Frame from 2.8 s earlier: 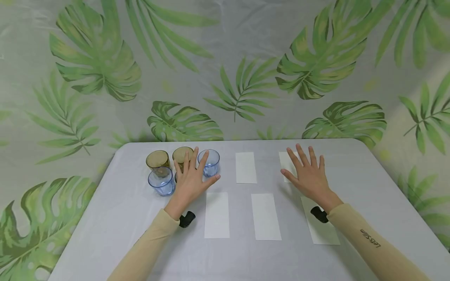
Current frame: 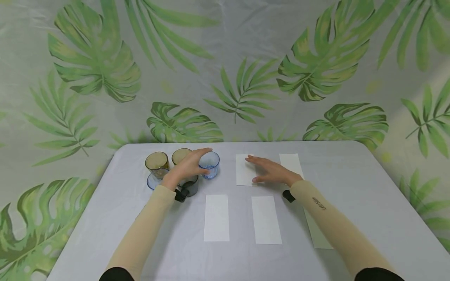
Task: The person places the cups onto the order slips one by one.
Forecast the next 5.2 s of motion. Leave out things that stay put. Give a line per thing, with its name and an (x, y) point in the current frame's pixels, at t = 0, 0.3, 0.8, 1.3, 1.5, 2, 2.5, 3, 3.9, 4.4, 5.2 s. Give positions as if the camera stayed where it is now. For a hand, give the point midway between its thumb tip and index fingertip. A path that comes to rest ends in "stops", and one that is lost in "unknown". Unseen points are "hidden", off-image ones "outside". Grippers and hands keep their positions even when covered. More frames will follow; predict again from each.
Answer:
blue glass cup: (210, 165) (209, 164) (213, 163) (226, 163) (231, 163) (238, 164) (243, 163) (246, 163) stops
left hand: (215, 161) (215, 161) (218, 159) (231, 159) (236, 159) (243, 159) (248, 158) stops

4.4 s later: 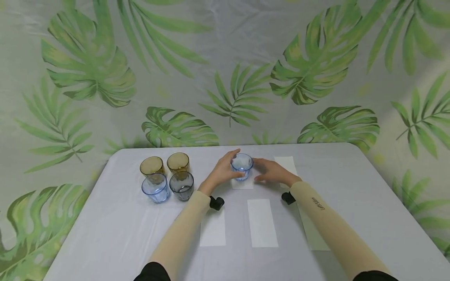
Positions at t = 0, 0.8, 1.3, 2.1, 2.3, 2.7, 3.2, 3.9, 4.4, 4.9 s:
left hand: (245, 161) (244, 162) (237, 167) (216, 173) (209, 175) (196, 177) (189, 179) (187, 180) (189, 183) (192, 183)
right hand: (256, 169) (278, 167) (289, 167) unknown

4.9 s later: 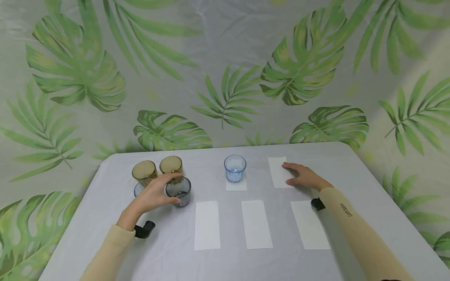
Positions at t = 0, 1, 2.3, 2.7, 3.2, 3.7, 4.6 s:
gray glass cup: (179, 191) (221, 190) (267, 183) (273, 178) (279, 171) (282, 167) (285, 165)
left hand: (186, 186) (226, 186) (272, 178) (279, 172) (285, 166) (287, 161) (288, 158)

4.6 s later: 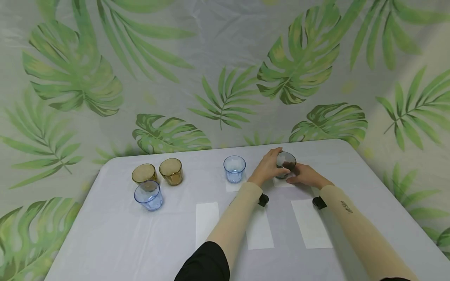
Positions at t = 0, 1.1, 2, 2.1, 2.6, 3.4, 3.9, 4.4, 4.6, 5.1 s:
left hand: (288, 158) (288, 159) (274, 179) (269, 182) (239, 187) (191, 199) (160, 198) (145, 196) stops
right hand: (287, 171) (297, 170) (303, 185) (303, 187) (304, 195) (308, 204) (308, 210) (311, 215) (311, 217) (311, 220)

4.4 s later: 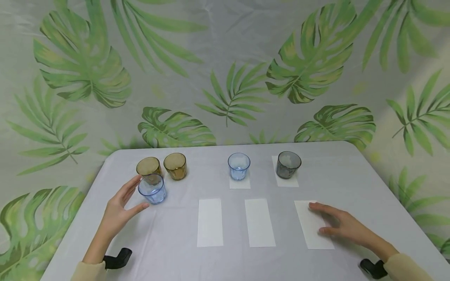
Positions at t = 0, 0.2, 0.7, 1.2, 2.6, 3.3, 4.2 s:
blue glass cup: (153, 189) (153, 189) (153, 189) (153, 189) (167, 190) (212, 196) (258, 206)
left hand: (149, 190) (149, 189) (149, 188) (152, 187) (168, 188) (213, 193) (259, 203)

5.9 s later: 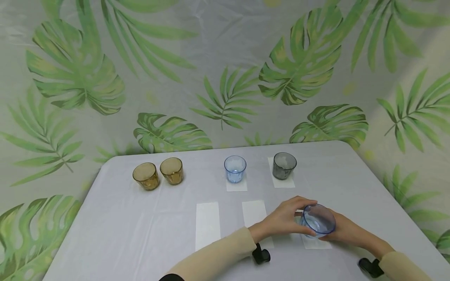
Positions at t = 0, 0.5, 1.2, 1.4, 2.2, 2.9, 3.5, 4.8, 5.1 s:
left hand: (317, 217) (318, 215) (317, 214) (317, 215) (301, 203) (250, 190) (213, 188) (177, 168) (178, 166)
right hand: (317, 221) (318, 220) (317, 219) (318, 219) (321, 214) (310, 211) (292, 209) (268, 218) (266, 220)

